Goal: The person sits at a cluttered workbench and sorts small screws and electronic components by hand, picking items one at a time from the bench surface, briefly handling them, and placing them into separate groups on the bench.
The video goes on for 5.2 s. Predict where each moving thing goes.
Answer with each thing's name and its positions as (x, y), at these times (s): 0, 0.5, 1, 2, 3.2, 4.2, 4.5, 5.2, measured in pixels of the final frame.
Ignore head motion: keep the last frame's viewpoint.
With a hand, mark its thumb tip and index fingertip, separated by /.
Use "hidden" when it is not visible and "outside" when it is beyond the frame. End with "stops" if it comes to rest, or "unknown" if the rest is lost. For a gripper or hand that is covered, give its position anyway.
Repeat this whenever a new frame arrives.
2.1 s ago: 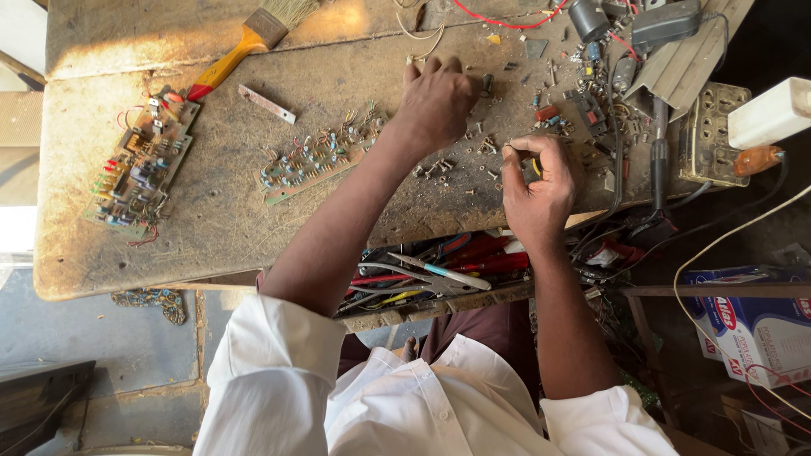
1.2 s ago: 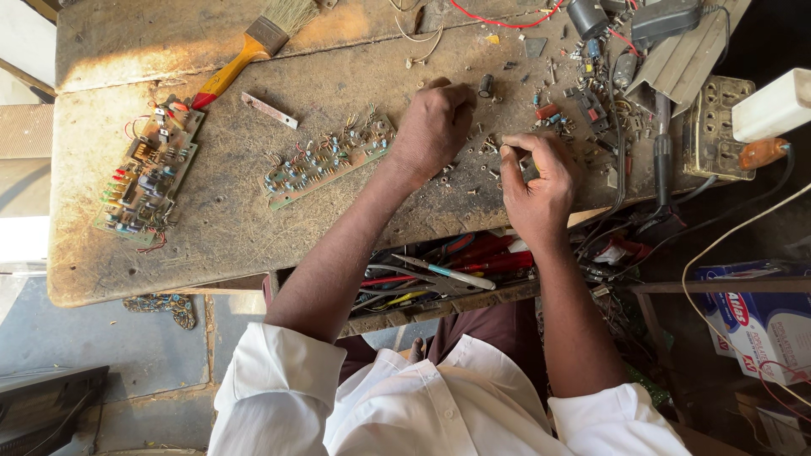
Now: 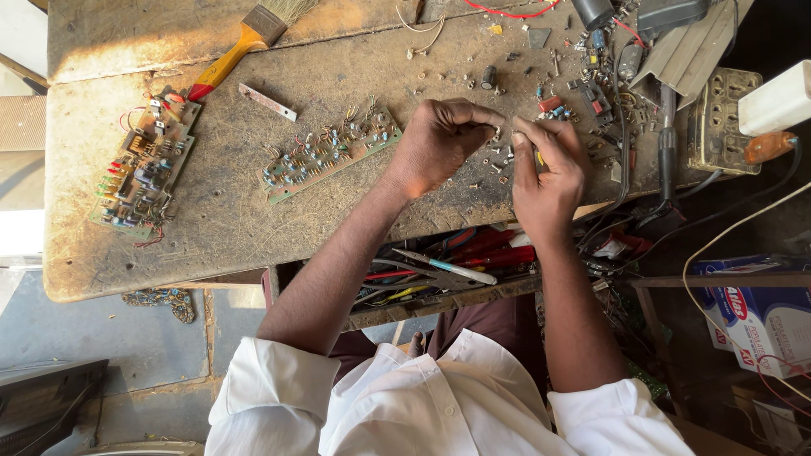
tiny metal washer: (502, 123) (505, 133) (504, 134) (509, 133) (505, 134) (509, 133) stops
left hand: (490, 136)/(500, 126) (495, 138)/(503, 125) (497, 140)/(504, 130) (497, 135)/(496, 122) (496, 143)/(500, 121) (502, 137)/(507, 121) (500, 143)/(506, 126) (503, 147)/(509, 127)
right hand: (518, 138)/(520, 119) (508, 147)/(515, 139) (510, 145)/(515, 131) (510, 149)/(516, 140) stops

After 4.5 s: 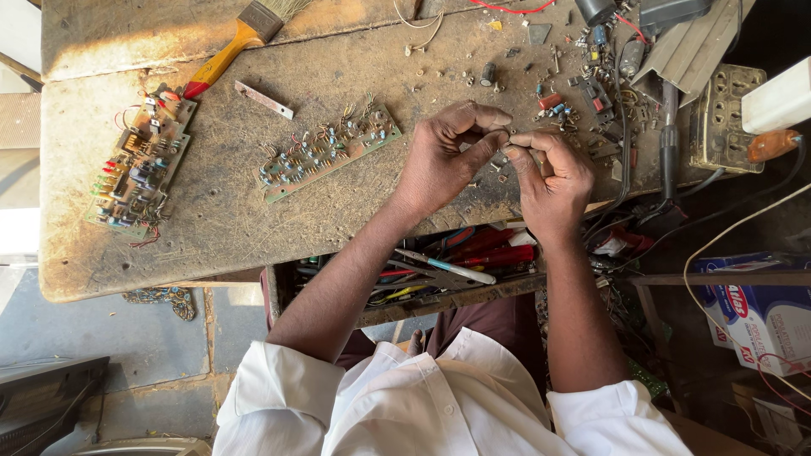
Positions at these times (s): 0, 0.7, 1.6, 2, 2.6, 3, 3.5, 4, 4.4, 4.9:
small metal screw: (507, 143) (512, 141) (524, 134) (524, 131) (522, 135) (511, 138) (481, 147) (482, 147) (484, 149) (519, 132)
left hand: (499, 142)/(505, 124) (501, 145)/(508, 126) (446, 69)/(449, 60) (466, 84)/(471, 82) (478, 96)/(485, 99) (466, 146)/(469, 144) (464, 149)/(468, 140) (467, 152)/(470, 138) (470, 154)/(472, 140) (447, 143)/(449, 137)
right hand: (509, 149)/(516, 141) (514, 149)/(519, 142) (535, 139)/(539, 128) (531, 139)/(537, 127) (530, 139)/(532, 126) (524, 145)/(524, 130) (487, 154)/(492, 144) (487, 152)/(491, 141) (489, 152)/(492, 143) (523, 139)/(527, 133)

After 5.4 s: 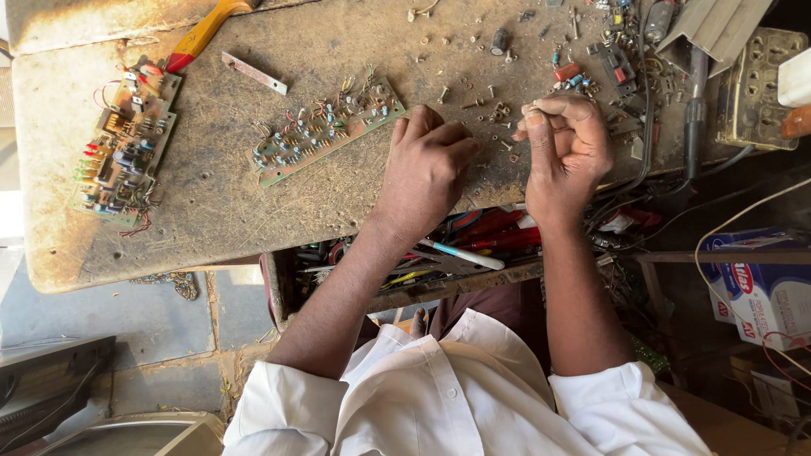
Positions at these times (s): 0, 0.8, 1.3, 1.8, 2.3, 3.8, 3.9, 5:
small metal screw: (528, 109) (518, 108) (505, 116) (500, 118) (502, 118) (504, 125) hidden hidden
left hand: (465, 160)/(474, 145) (496, 125)/(502, 114) (489, 120)/(497, 115) (488, 124)/(496, 118) (488, 123)/(496, 120) (492, 128)/(496, 130) (493, 128)/(495, 129) (493, 122)/(491, 118)
right hand: (532, 114)/(544, 107) (526, 115)/(530, 106) (512, 127)/(516, 116) (505, 130)/(511, 117) (510, 127)/(516, 114) (517, 120)/(509, 136) (519, 119)/(512, 131) (653, 146)/(597, 140)

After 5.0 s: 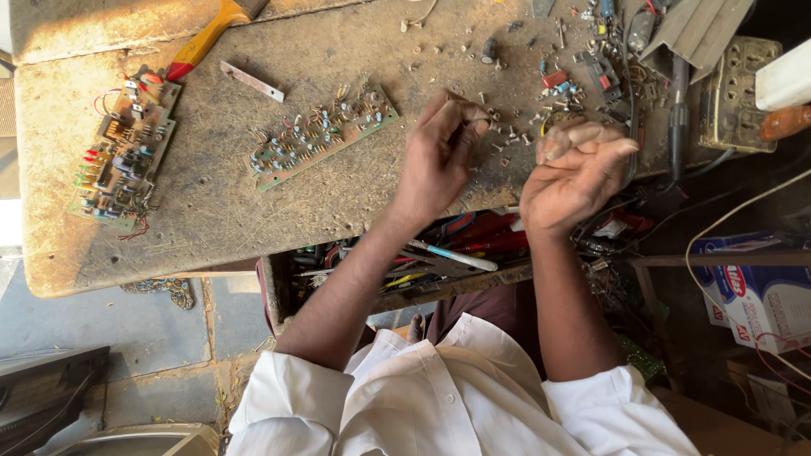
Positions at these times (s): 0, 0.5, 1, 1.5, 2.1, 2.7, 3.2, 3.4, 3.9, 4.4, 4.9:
small metal screw: hidden hidden hidden hidden (511, 110) (520, 106) (501, 112) (500, 117) stops
left hand: (483, 127)/(481, 123) (482, 89)/(490, 80) (496, 87)/(492, 94) (514, 124)/(520, 128) (508, 101)/(498, 95) (472, 114)/(488, 110) (482, 108)/(486, 105) (480, 112)/(486, 113) (482, 117)/(493, 115) (488, 122)/(489, 123) (488, 125)/(487, 125)
right hand: (637, 149)/(583, 144) (612, 140)/(583, 132) (611, 142)/(598, 124) (590, 127)/(590, 116) (512, 116)/(516, 104) (521, 117)/(525, 103) (508, 121)/(510, 110) (504, 127)/(507, 114) (502, 128)/(505, 115) (503, 127)/(503, 125) (510, 128)/(510, 129)

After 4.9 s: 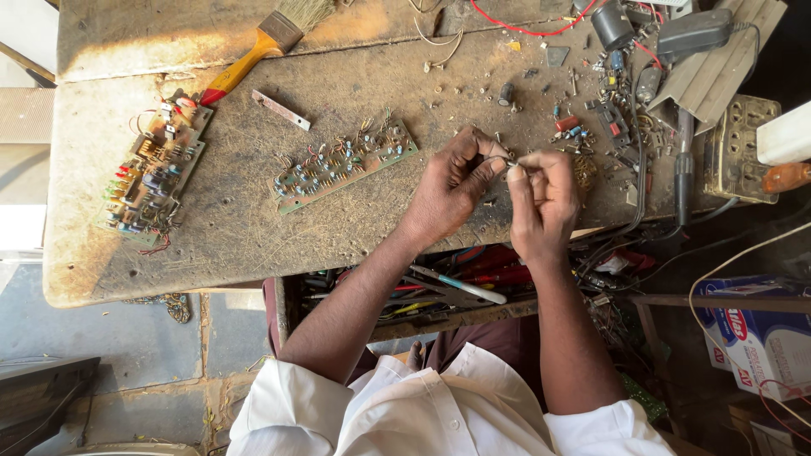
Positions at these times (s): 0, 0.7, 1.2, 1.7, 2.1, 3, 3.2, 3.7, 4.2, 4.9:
small metal screw: hidden hidden hidden hidden hidden (544, 195) (553, 182) (523, 152) (503, 154) (508, 157)
tiny metal washer: hidden hidden hidden hidden hidden hidden hidden (495, 139) (499, 151) (503, 155)
left hand: (502, 165)/(501, 165) (503, 170)/(505, 170) (474, 163)/(474, 160) (458, 157)/(468, 145) (454, 148)/(461, 133) (482, 97)/(483, 93) (492, 89)/(487, 95) (483, 135)/(470, 134) (490, 150)/(473, 152) (488, 159)/(473, 156)
right hand: (523, 169)/(523, 169) (523, 163)/(519, 176) (604, 172)/(571, 180) (532, 165)/(537, 158) (519, 174)/(526, 164) (547, 197)/(554, 190) (554, 184)/(561, 177) (524, 159)/(533, 146) (504, 162)/(509, 150) (512, 164)/(517, 153)

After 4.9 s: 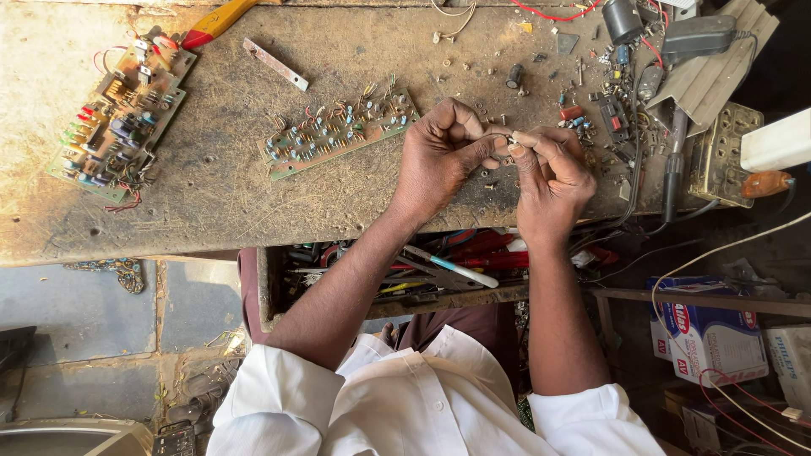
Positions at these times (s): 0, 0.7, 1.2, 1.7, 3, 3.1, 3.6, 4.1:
left hand: (492, 140)/(478, 136) (497, 145)/(473, 145) (499, 153)/(480, 153) (495, 151)/(476, 151) (451, 131)/(463, 109) (451, 128)/(460, 107) (456, 120)/(454, 103) (457, 120)/(457, 101)
right hand: (514, 148)/(521, 137) (510, 145)/(516, 134) (525, 137)/(518, 163) (522, 138)/(518, 158) (506, 127)/(512, 117) (509, 119)/(512, 114) (489, 109)/(491, 97) (497, 101)/(492, 94)

